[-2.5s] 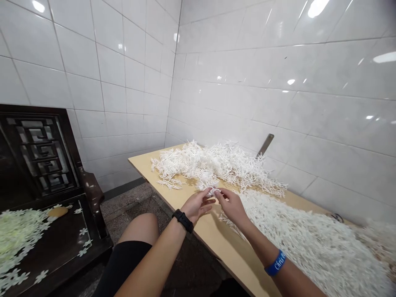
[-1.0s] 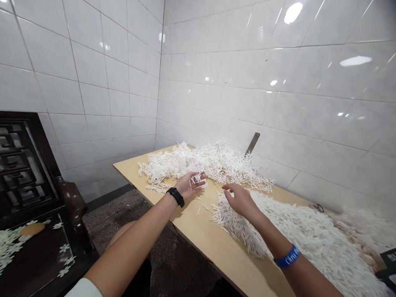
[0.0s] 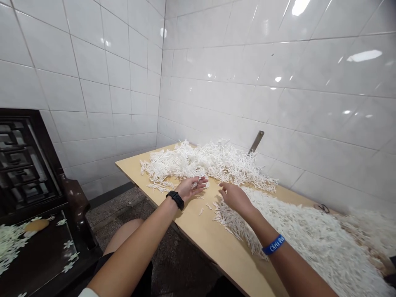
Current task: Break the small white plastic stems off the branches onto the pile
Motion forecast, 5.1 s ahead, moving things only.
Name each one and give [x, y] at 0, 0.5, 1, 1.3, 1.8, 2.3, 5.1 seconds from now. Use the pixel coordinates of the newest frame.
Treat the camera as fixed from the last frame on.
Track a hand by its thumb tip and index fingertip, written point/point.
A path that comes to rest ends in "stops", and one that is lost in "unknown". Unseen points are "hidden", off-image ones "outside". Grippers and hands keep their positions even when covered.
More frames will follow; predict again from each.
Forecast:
white plastic branch sprig: hidden hidden hidden [185, 184] [192, 187] [199, 199] [227, 223]
left hand: [201, 178]/[205, 179] [203, 179]/[204, 185] [188, 172]/[189, 175] [193, 181]/[188, 190] [193, 182]/[198, 188] [198, 204]/[200, 209] [203, 154]/[200, 151]
right hand: [221, 191]/[219, 188] [211, 195]/[220, 199] [198, 198]/[200, 210] [224, 197]/[215, 190] [211, 199]/[207, 188] [203, 197]/[203, 192] [224, 208]/[216, 210]

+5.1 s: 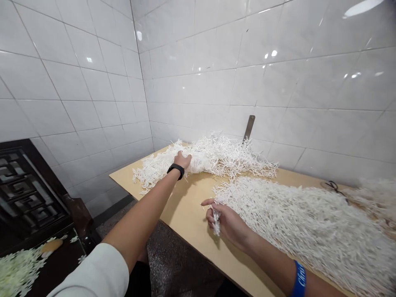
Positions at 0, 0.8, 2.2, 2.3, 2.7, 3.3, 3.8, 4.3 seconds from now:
white plastic branch sprig: [216, 221] [199, 224] [199, 219] [199, 218] [193, 208] [199, 219] [199, 216] [199, 220]
left hand: [191, 153]/[188, 150] [193, 194]/[192, 182] [198, 211]/[197, 220] [198, 210]/[197, 219] [192, 205]/[193, 214] [198, 210]/[199, 219] [199, 210]/[199, 213] [199, 210]/[198, 219]
right hand: [211, 206]/[204, 209] [200, 214]/[202, 214] [204, 220]/[208, 228] [205, 221]/[210, 231] [216, 216]/[220, 227] [204, 221]/[209, 230] [205, 212]/[203, 210] [203, 220]/[214, 229]

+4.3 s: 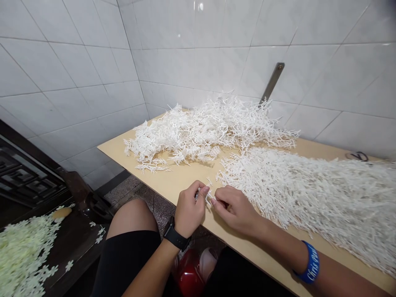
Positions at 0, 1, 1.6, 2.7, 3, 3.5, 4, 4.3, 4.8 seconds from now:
white plastic branch sprig: [208, 198] [209, 188] [203, 184] [209, 196] [214, 197] [212, 199] [208, 198] [215, 185] [212, 187]
left hand: [207, 187]/[206, 196] [210, 191]/[210, 190] [203, 184]/[201, 196] [214, 196]/[216, 208] [217, 196]/[218, 214] [214, 197]/[219, 204] [214, 198]/[220, 202] [213, 194]/[205, 206] [211, 192]/[209, 185]
right hand: [213, 199]/[227, 209] [211, 192]/[210, 194] [239, 178]/[247, 194] [246, 165]/[239, 171] [220, 183]/[213, 172] [243, 169]/[230, 166] [216, 197]/[209, 198] [229, 175]/[232, 188] [222, 185]/[227, 199]

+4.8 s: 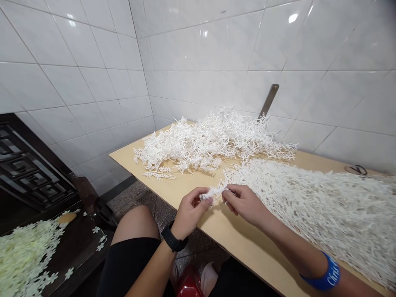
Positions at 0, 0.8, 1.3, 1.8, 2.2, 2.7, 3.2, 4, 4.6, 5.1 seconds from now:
white plastic branch sprig: [214, 194] [221, 195] [220, 193] [222, 193] [223, 192] [229, 185] [222, 195] [222, 202] [219, 203] [218, 209]
left hand: [212, 198]/[211, 193] [216, 199]/[214, 212] [213, 194]/[214, 182] [217, 196]/[213, 213] [217, 195]/[210, 212] [216, 195]/[219, 202] [214, 188]/[215, 185] [215, 189]/[219, 190] [206, 184]/[210, 181] [200, 179]/[205, 183]
right hand: [223, 192]/[227, 206] [226, 183]/[230, 194] [226, 180]/[230, 192] [221, 189]/[223, 198] [222, 185]/[229, 195] [233, 175]/[232, 183] [225, 187]/[224, 196] [221, 197]/[222, 206] [219, 194]/[220, 203] [215, 201]/[224, 215]

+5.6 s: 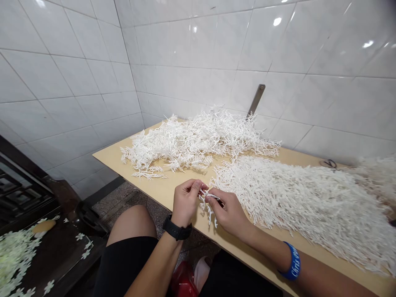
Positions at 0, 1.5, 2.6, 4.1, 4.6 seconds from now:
white plastic branch sprig: [208, 204] [212, 202] [208, 228] [198, 209] [196, 201]
left hand: [202, 181]/[206, 190] [201, 186]/[210, 182] [210, 199]/[208, 199] [199, 197]/[210, 196] [191, 188]/[193, 197]
right hand: [207, 197]/[213, 208] [212, 195]/[208, 197] [212, 222]/[200, 220] [204, 206]/[201, 219] [202, 213]/[215, 231]

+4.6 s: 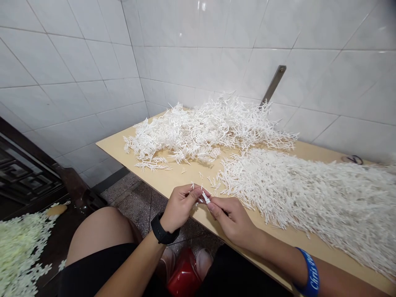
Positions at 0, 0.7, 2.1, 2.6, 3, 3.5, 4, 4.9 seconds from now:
white plastic branch sprig: [203, 196] [188, 181] [188, 169] [173, 174] [175, 174] [179, 177] [185, 172] [231, 159]
left hand: [197, 182]/[199, 192] [200, 179]/[196, 178] [196, 170]/[190, 179] [176, 162]/[181, 165] [177, 165]/[182, 166] [184, 164]/[185, 170] [188, 158]/[187, 162] [243, 149]/[232, 155]
right hand: [210, 211]/[223, 230] [232, 190]/[221, 168] [218, 199]/[207, 189] [190, 186]/[187, 172] [229, 176]/[228, 163] [206, 267]/[190, 233] [221, 260]/[199, 241] unknown

